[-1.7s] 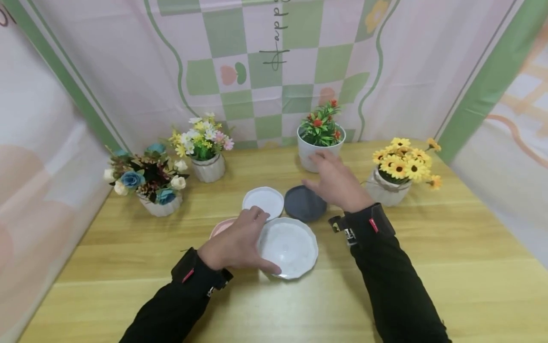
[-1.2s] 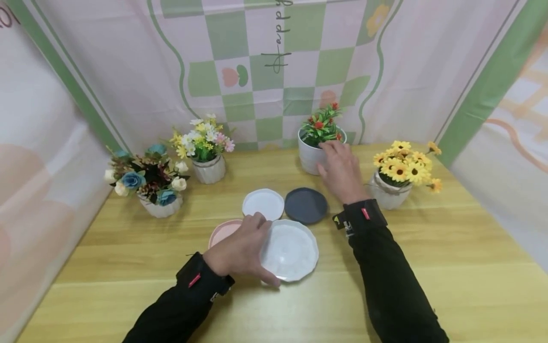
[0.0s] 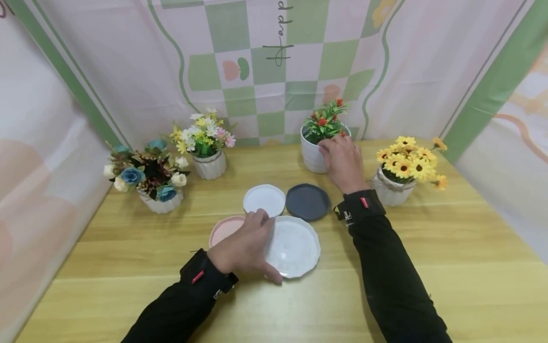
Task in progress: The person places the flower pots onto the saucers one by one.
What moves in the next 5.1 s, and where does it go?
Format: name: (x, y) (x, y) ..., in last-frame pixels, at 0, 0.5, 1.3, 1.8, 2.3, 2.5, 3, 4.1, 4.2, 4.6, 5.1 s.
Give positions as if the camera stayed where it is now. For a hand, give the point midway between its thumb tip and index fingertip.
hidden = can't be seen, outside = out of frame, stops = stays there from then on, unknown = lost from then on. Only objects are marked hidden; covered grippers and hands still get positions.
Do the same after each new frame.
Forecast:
white pot with red flowers: (325, 144) (325, 147) (330, 151) (334, 154) (338, 160) (340, 162) (347, 168) (356, 181) (357, 182) (361, 189) (364, 198)
right hand: (331, 147) (334, 152) (340, 158) (344, 163) (349, 169) (350, 171) (357, 178) (370, 195) (370, 197) (373, 206) (379, 216)

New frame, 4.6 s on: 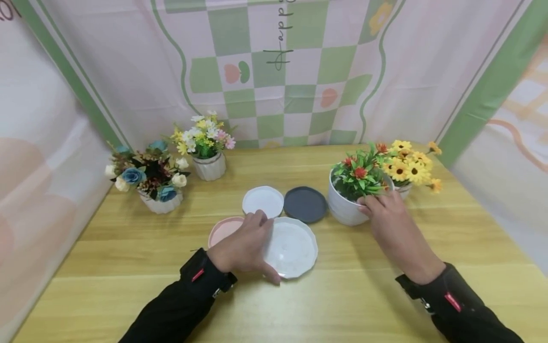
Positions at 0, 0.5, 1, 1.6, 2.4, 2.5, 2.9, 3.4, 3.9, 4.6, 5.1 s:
white pot with red flowers: (358, 191) (361, 199) (361, 206) (359, 209) (346, 212) (344, 211) (321, 216) (302, 227) (298, 232) stops
large white saucer: (288, 248) (287, 248) (287, 248) (287, 248) (288, 248) (288, 248) (286, 251) (287, 267) stops
left hand: (290, 253) (290, 254) (290, 255) (290, 254) (289, 254) (290, 253) (289, 252) (288, 250) (287, 244) (291, 241) (287, 246)
right hand: (370, 207) (375, 217) (377, 225) (374, 227) (370, 229) (367, 230) (347, 237) (327, 247) (321, 253) (315, 256) (329, 259)

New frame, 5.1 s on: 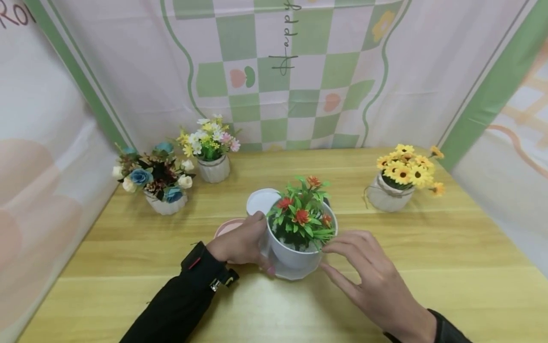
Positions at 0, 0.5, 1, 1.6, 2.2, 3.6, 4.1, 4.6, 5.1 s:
white pot with red flowers: (301, 233) (301, 233) (301, 234) (302, 232) (312, 236) (360, 241) (380, 238) (391, 228) (393, 220)
large white saucer: (291, 272) (292, 272) (292, 271) (292, 271) (301, 274) (347, 280) (365, 275) (374, 267) (376, 257)
left hand: (292, 247) (292, 247) (291, 247) (292, 248) (301, 248) (345, 257) (356, 260) (368, 252) (370, 243)
right hand: (335, 259) (334, 267) (311, 252) (313, 248) (322, 251) (371, 256) (389, 255) (400, 250) (401, 241)

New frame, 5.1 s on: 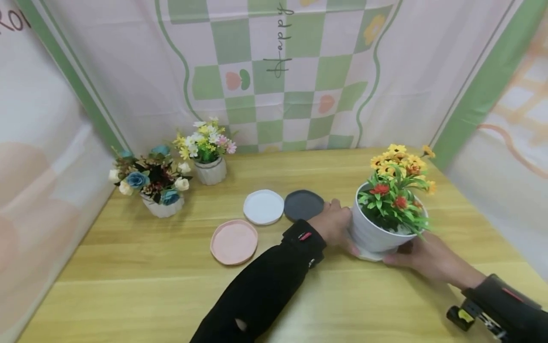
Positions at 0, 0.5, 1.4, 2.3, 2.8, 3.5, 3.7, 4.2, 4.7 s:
white pot with red flowers: (387, 218) (375, 209) (346, 195) (328, 176) (325, 165) (323, 159) stops
large white saucer: (371, 255) (362, 246) (336, 231) (321, 207) (317, 194) (314, 186) stops
dark gray saucer: (304, 206) (304, 206) (304, 206) (304, 206) (304, 206) (304, 206) (304, 206) (280, 198) (280, 198)
left hand: (365, 241) (358, 231) (334, 218) (320, 198) (318, 187) (314, 181) (304, 180) (287, 196) (287, 200)
right hand: (395, 239) (386, 227) (359, 213) (345, 201) (344, 190) (345, 183) (345, 186) (361, 204) (408, 198)

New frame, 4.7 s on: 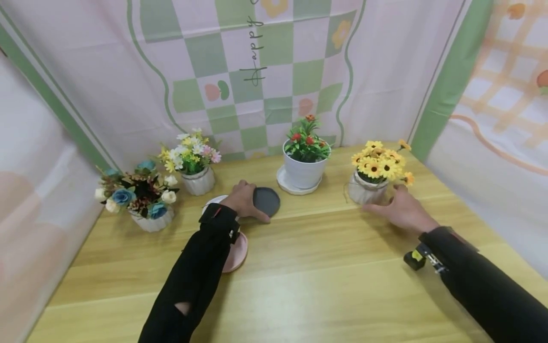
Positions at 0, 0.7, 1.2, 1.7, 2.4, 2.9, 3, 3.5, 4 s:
dark gray saucer: (263, 202) (265, 202) (272, 212) (282, 224) (292, 251) (286, 257) (285, 257) (272, 261) (270, 263)
pot with yellow daisies: (374, 172) (372, 171) (372, 171) (372, 172) (372, 172) (369, 174) (369, 175) (360, 183) (350, 193)
left hand: (274, 202) (274, 203) (282, 212) (292, 225) (304, 249) (304, 254) (302, 255) (297, 256) (298, 257)
right hand: (389, 192) (376, 185) (378, 187) (379, 188) (378, 188) (377, 190) (375, 191) (367, 195) (359, 202)

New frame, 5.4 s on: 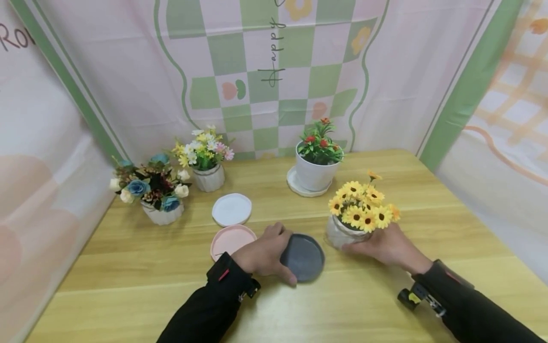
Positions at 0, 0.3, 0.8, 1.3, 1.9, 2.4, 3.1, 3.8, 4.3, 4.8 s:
dark gray saucer: (302, 257) (303, 257) (303, 258) (303, 258) (299, 263) (299, 271) (299, 274) (295, 276) (298, 276) (304, 270)
pot with yellow daisies: (355, 216) (356, 222) (351, 224) (345, 221) (319, 225) (307, 232) (304, 237) (306, 242) (306, 240) (310, 232)
left hand: (308, 258) (308, 258) (308, 257) (308, 257) (308, 256) (310, 249) (311, 252) (311, 256) (311, 256) (314, 248)
right hand: (358, 224) (358, 228) (355, 231) (348, 231) (322, 237) (313, 243) (311, 249) (312, 257) (311, 257) (319, 249)

